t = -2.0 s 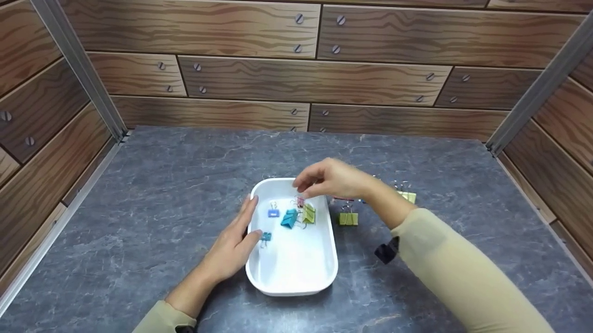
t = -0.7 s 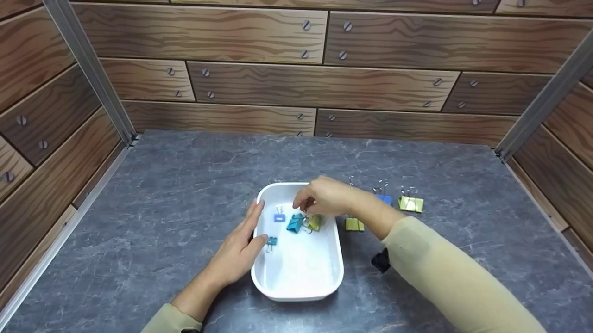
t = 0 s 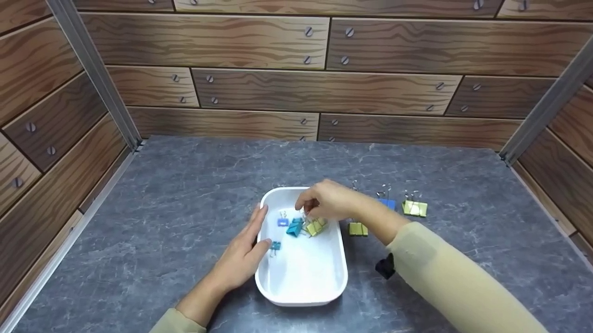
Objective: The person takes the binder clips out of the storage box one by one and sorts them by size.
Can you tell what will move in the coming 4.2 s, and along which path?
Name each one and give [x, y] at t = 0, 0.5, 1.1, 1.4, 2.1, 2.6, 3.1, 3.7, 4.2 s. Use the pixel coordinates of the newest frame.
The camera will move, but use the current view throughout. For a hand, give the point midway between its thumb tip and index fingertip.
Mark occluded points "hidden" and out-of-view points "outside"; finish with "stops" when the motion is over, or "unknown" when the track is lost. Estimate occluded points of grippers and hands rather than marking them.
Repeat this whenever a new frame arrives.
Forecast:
medium yellow binder clip: [315, 227] [310, 220] [316, 211] [331, 205] [375, 213] [388, 224] [392, 229] stops
right hand: [311, 217] [310, 210] [320, 199] [335, 194] [377, 200] [391, 211] [397, 217] stops

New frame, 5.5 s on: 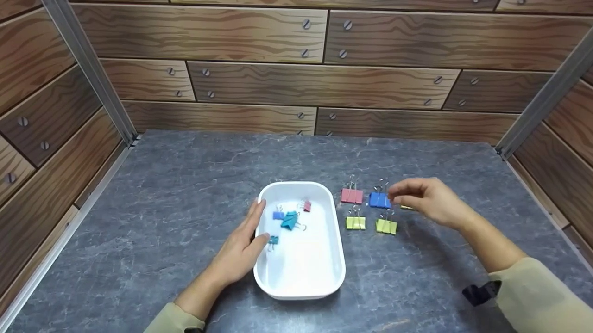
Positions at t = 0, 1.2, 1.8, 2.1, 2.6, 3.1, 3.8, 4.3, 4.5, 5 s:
right hand: [396, 201] [317, 206] [306, 214] [306, 216] [305, 219] [305, 223] [304, 224] [304, 221] [303, 219] [306, 205]

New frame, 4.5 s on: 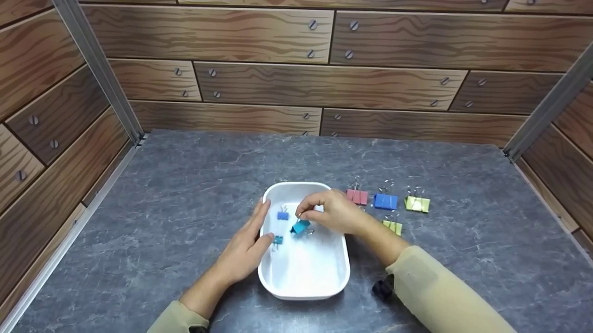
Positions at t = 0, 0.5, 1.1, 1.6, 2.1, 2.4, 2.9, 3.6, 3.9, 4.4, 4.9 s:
medium teal binder clip: [299, 227] [302, 213] [352, 198] [404, 208] [426, 221] [428, 228] [428, 233] stops
right hand: [308, 220] [310, 205] [360, 187] [406, 196] [428, 208] [429, 213] [429, 218] [428, 218] [427, 218] [435, 213] [427, 198]

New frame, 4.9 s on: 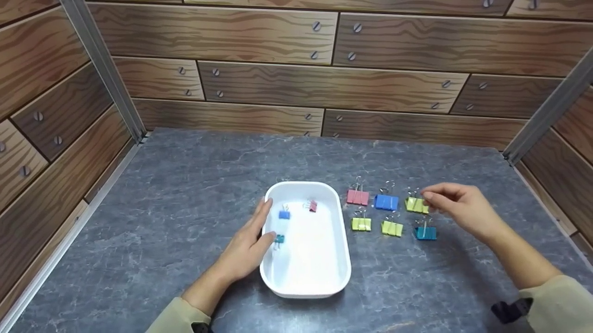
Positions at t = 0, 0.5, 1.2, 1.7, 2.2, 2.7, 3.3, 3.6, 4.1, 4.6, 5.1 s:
small teal binder clip: [280, 239] [280, 239] [280, 239] [280, 239] [278, 240] [277, 244] [277, 245] [281, 246] [282, 221] [308, 201] [354, 214]
right hand: [427, 199] [364, 201] [298, 222] [287, 235] [287, 244] [286, 249] [285, 247] [286, 241] [289, 216] [316, 196] [358, 209]

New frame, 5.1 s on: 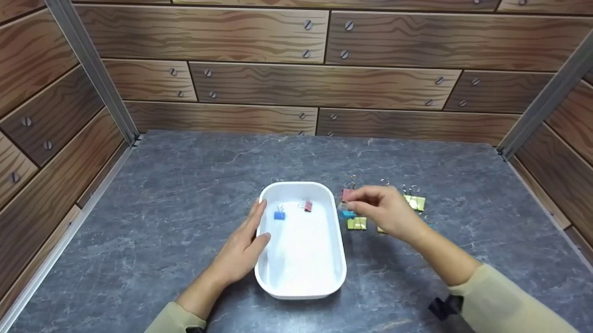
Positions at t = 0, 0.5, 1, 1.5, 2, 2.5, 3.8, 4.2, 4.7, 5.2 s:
small teal binder clip: [348, 214] [360, 235] [361, 248] [361, 249] [361, 250] [363, 248] [359, 251] stops
right hand: [353, 208] [364, 228] [365, 240] [364, 240] [365, 241] [366, 240] [343, 207] [305, 201] [290, 203] [290, 209]

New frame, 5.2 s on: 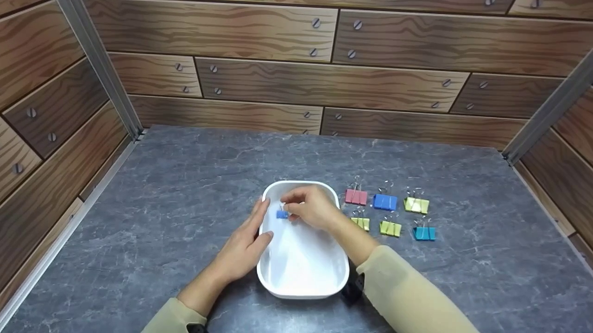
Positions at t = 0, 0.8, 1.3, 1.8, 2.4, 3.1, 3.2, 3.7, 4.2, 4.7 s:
small blue binder clip: [282, 215] [278, 214] [281, 204] [301, 196] [364, 218] [391, 247] [391, 248] [393, 253] stops
right hand: [292, 208] [290, 213] [291, 203] [311, 193] [371, 212] [395, 240] [396, 241] [397, 247] stops

